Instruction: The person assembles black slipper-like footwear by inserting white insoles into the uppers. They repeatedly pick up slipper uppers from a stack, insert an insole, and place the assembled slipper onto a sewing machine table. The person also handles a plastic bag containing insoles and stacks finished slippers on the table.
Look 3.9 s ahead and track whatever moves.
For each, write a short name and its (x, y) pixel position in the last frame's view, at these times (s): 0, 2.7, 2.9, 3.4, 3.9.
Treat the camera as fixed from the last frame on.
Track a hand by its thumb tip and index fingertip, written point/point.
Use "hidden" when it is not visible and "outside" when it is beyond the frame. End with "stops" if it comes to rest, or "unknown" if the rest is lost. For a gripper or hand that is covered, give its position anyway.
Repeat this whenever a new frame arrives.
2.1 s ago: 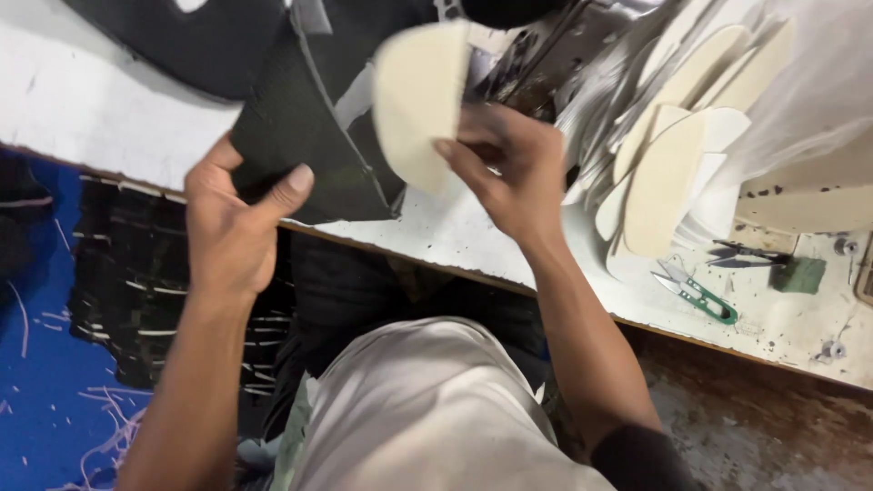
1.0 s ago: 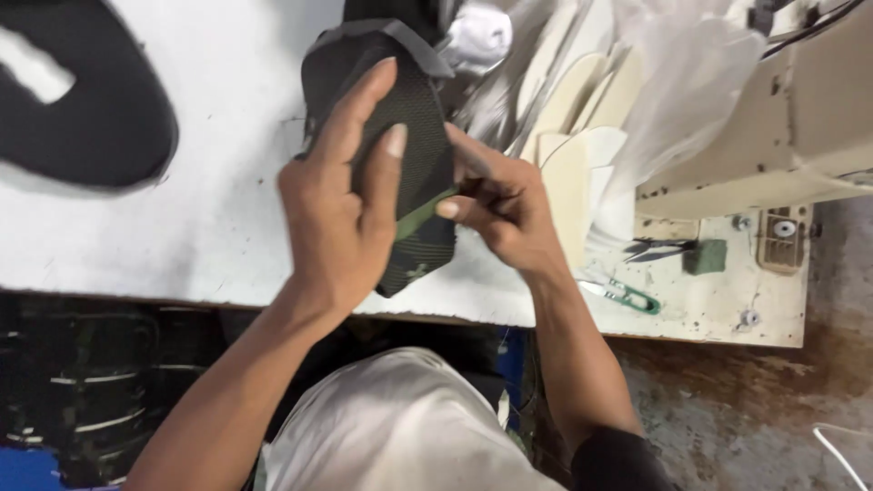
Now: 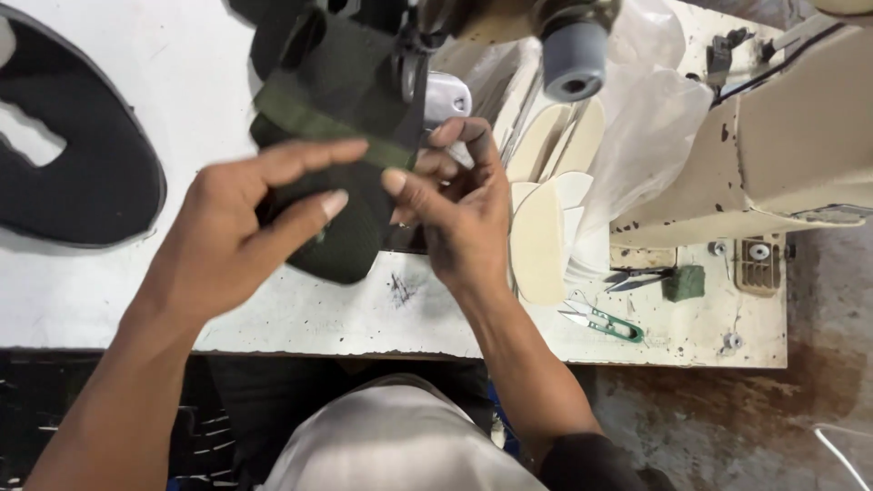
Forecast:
black shoe upper with green strap: (334, 143) (371, 106) stops
black shoe upper with green strap: (71, 136) hidden (145, 202) (105, 266) (119, 286)
cream half-moon insert: (537, 245) (540, 262) (556, 266) (483, 304) (144, 285)
right hand: (395, 181)/(437, 144) (538, 283)/(553, 270) (558, 281)/(563, 269) (483, 319)/(491, 299) (209, 304)/(197, 286)

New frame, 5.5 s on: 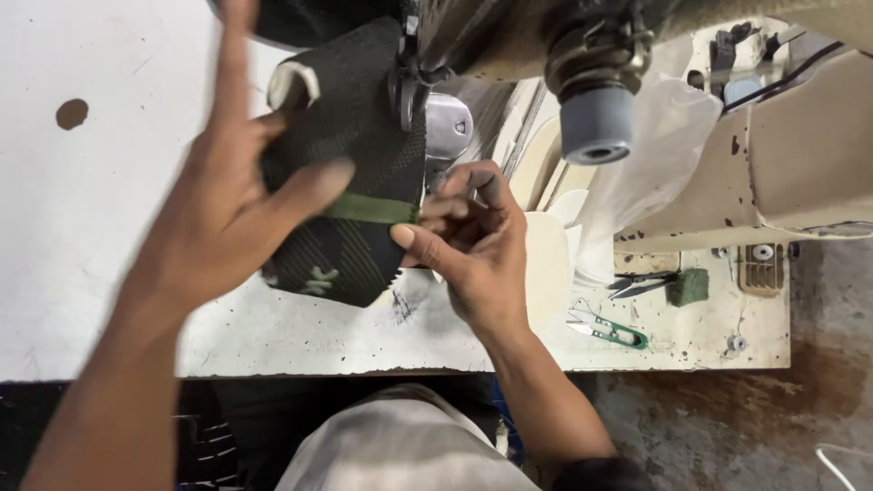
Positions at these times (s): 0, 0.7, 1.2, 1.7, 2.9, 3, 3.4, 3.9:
black shoe upper with green strap: (348, 170) (346, 122) (387, 104) hidden (346, 80) stops
plastic bag of white inserts: (587, 184) (587, 184) (587, 184) (587, 184) (546, 150) (544, 134) (546, 124) (546, 124)
left hand: (325, 141)/outside (336, 118)/(329, 34) (335, 60)/(336, 62) unknown
right hand: (396, 234)/(435, 195) (493, 192)/(526, 171) (850, 275)/outside (568, 299)/(612, 273) (531, 254)/(562, 197) (533, 240)/(561, 182) (517, 244)/(560, 194) (285, 313)/(277, 298)

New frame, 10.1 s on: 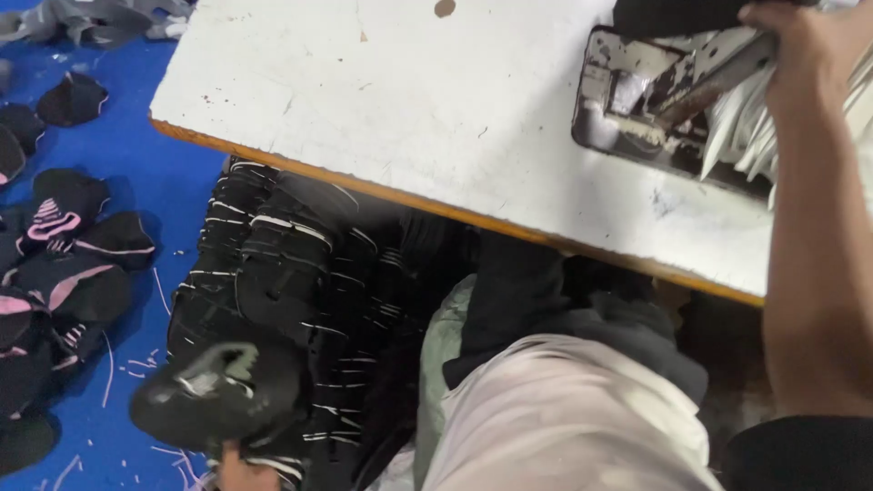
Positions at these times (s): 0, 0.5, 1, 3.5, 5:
stack of black shoe uppers: hidden (297, 124) (314, 98) (337, 18) (337, 18)
stack of black shoe uppers: (280, 266) (280, 266) (280, 266) (290, 344) hidden
right hand: (753, 10)/outside (552, 131)/outside (515, 25)/(506, 41) unknown

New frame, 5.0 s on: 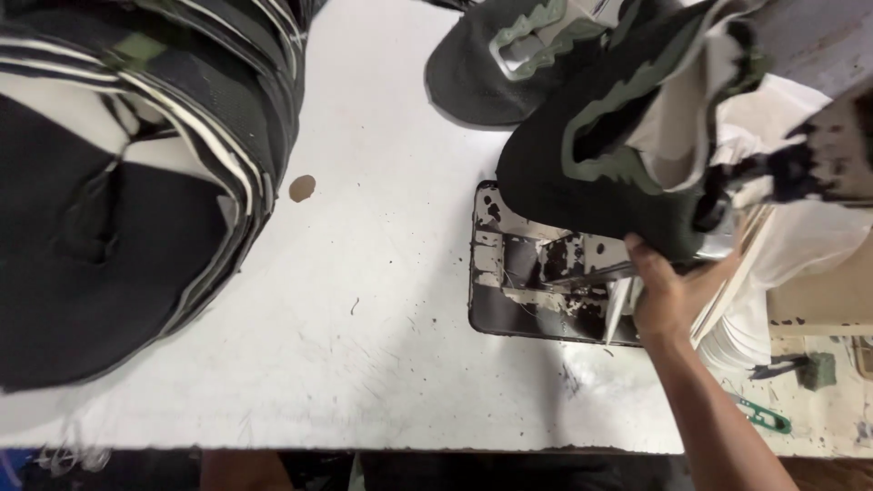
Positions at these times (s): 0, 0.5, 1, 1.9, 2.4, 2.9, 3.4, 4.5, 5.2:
stack of black shoe uppers: (136, 170) (136, 170) (136, 170) (136, 170) (227, 25) (248, 47) (241, 56) (288, 41) (290, 5)
stack of black shoe uppers: hidden outside outside (90, 451) (36, 364) (19, 349) (76, 332) (50, 283) (114, 261)
right hand: (642, 252)/(721, 206) (640, 281)/(696, 240) outside (279, 310)/(230, 213) (249, 53)/(235, 46) outside outside (367, 57)/(396, 36) (109, 379)/(82, 310)

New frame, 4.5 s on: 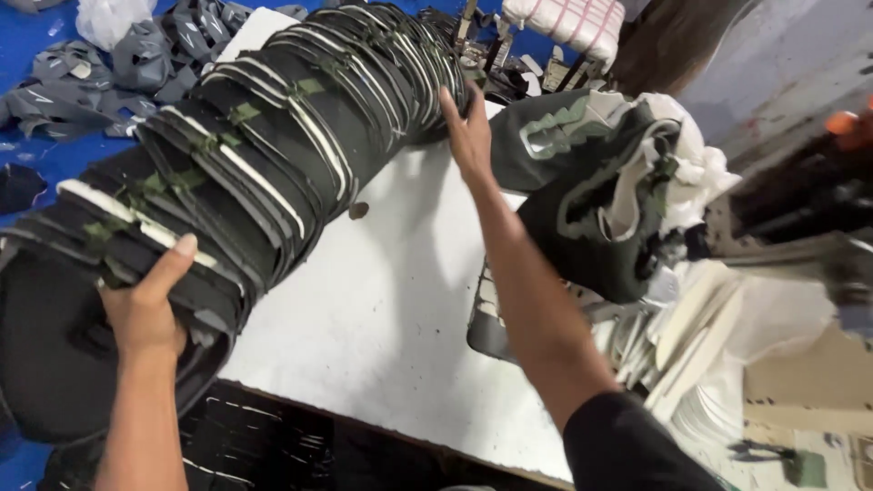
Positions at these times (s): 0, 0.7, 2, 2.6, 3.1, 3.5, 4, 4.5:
stack of black shoe uppers: (375, 75) (386, 51) (378, 26) (378, 26) (378, 26) (378, 26) hidden hidden
stack of black shoe uppers: (164, 225) (222, 209) (308, 155) stops
black shoe upper with green strap: hidden hidden (520, 267) (520, 267) (513, 252) (501, 259) (536, 292) (553, 337)
cream half-moon insert: hidden hidden (732, 324) (732, 324) (730, 328) (784, 325) (730, 379) (518, 297)
left hand: (190, 249)/(150, 221) (184, 245)/(232, 210) (465, 315)/(407, 289) (491, 350)/(437, 331) (470, 322)/(450, 314) (442, 316)/(432, 304) (480, 313)/(470, 289) (506, 373)/(496, 345)
right hand: (442, 95)/(465, 84) (237, 275)/(238, 222) (759, 448)/(780, 445) (757, 344)/(782, 323) (748, 351)/(759, 322) (812, 352)/(829, 339) (769, 411)/(784, 387) (557, 342)/(553, 317)

